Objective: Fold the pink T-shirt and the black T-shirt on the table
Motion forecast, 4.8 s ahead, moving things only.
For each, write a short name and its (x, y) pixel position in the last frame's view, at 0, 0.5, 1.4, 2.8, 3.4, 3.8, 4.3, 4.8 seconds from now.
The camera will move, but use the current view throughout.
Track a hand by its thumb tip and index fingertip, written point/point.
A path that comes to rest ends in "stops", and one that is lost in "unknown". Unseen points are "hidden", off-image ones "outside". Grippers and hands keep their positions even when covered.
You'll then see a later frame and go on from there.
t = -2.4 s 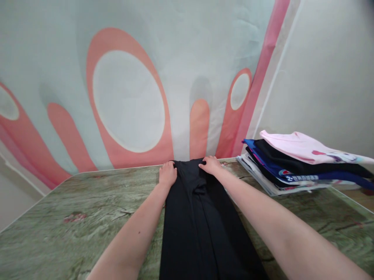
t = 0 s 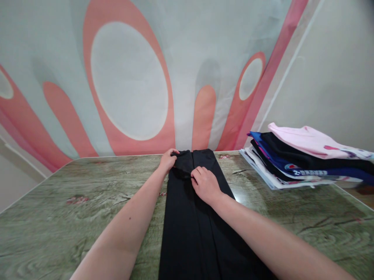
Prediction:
left hand: (176, 159)/(180, 153) (175, 159)/(181, 159) (176, 159)/(182, 155) (177, 159)/(182, 154) (177, 159)/(181, 154) (177, 158)/(181, 154) (177, 158)/(182, 154) (186, 157)/(192, 152)
right hand: (194, 178)/(193, 178) (190, 177)/(191, 177) (191, 182)/(189, 181) (189, 181)/(189, 180) (190, 185)/(188, 186) (189, 185)/(189, 182) (189, 185)/(185, 185) (190, 185)/(185, 186)

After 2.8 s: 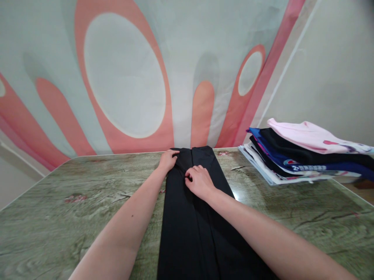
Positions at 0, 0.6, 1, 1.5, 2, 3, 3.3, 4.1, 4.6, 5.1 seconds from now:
black T-shirt: (200, 216) (200, 216) (200, 216) (199, 215) (200, 214) (203, 212) (203, 212) (199, 212) (200, 208) (197, 209)
left hand: (175, 157)/(180, 152) (175, 157)/(180, 152) (175, 156)/(179, 152) (175, 156)/(180, 152) (184, 155)/(190, 150) (197, 164)/(197, 156) (197, 164)/(196, 156) (187, 159)/(190, 153) (188, 149)/(193, 144) (190, 147)/(193, 148)
right hand: (188, 179)/(187, 177) (188, 183)/(186, 183) (187, 182)/(187, 180) (187, 183)/(183, 182) (188, 183)/(183, 184) (205, 154)/(206, 150) (207, 155)/(204, 151) (190, 168)/(187, 160) (208, 154)/(202, 155) (210, 156)/(208, 151)

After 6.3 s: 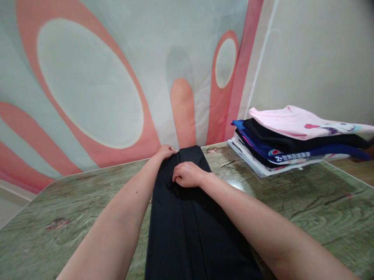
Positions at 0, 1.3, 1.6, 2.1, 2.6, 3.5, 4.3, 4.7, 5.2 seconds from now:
left hand: (178, 152)/(173, 154) (167, 171)/(171, 164) (159, 161)/(162, 162) (164, 158)/(164, 159) (164, 157)/(167, 156) (169, 169)/(170, 168) (179, 167)/(177, 158) (184, 165)/(184, 156) (192, 173)/(193, 161)
right hand: (179, 177)/(174, 182) (187, 165)/(182, 166) (184, 173)/(178, 179) (187, 175)/(177, 181) (184, 173)/(175, 178) (186, 170)/(177, 170) (189, 162)/(185, 156) (195, 158)/(193, 152) (199, 157)/(196, 153)

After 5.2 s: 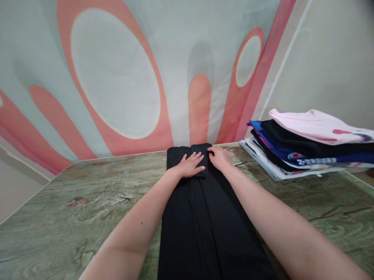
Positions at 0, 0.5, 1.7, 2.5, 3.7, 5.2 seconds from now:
black T-shirt: (200, 214) (201, 213) (212, 259) outside (213, 270) outside
left hand: (205, 169)/(205, 157) (204, 169)/(201, 151) (200, 205)/(196, 183) unknown
right hand: (212, 153)/(208, 150) (212, 152)/(204, 148) (210, 191)/(207, 175) unknown

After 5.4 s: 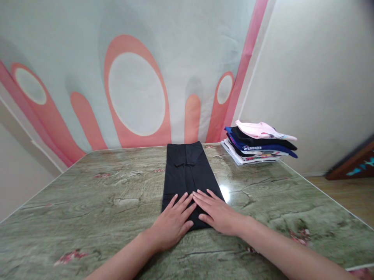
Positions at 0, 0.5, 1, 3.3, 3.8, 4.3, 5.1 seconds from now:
black T-shirt: (191, 185) (192, 190) (191, 188) (195, 219) (186, 179) (187, 180) (185, 176)
left hand: (191, 224)/(199, 206) (173, 201)/(173, 194) (171, 197)/(175, 188) (158, 256)/(164, 259) (170, 161)/(168, 162) (166, 163)/(165, 159) (183, 168)/(186, 160)
right hand: (205, 207)/(198, 191) (214, 198)/(211, 190) (215, 192)/(213, 188) (248, 250)/(237, 253) (201, 158)/(201, 160) (204, 161)/(203, 161) (192, 166)/(193, 160)

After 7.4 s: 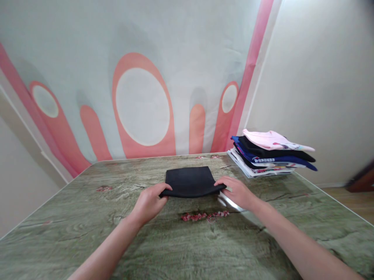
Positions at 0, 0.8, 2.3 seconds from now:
black T-shirt: (191, 182) (199, 227) (203, 224)
left hand: (163, 197)/(171, 190) (172, 187)/(172, 183) (175, 186)/(175, 182)
right hand: (224, 189)/(216, 186) (221, 188)/(219, 184) (222, 183)/(221, 180)

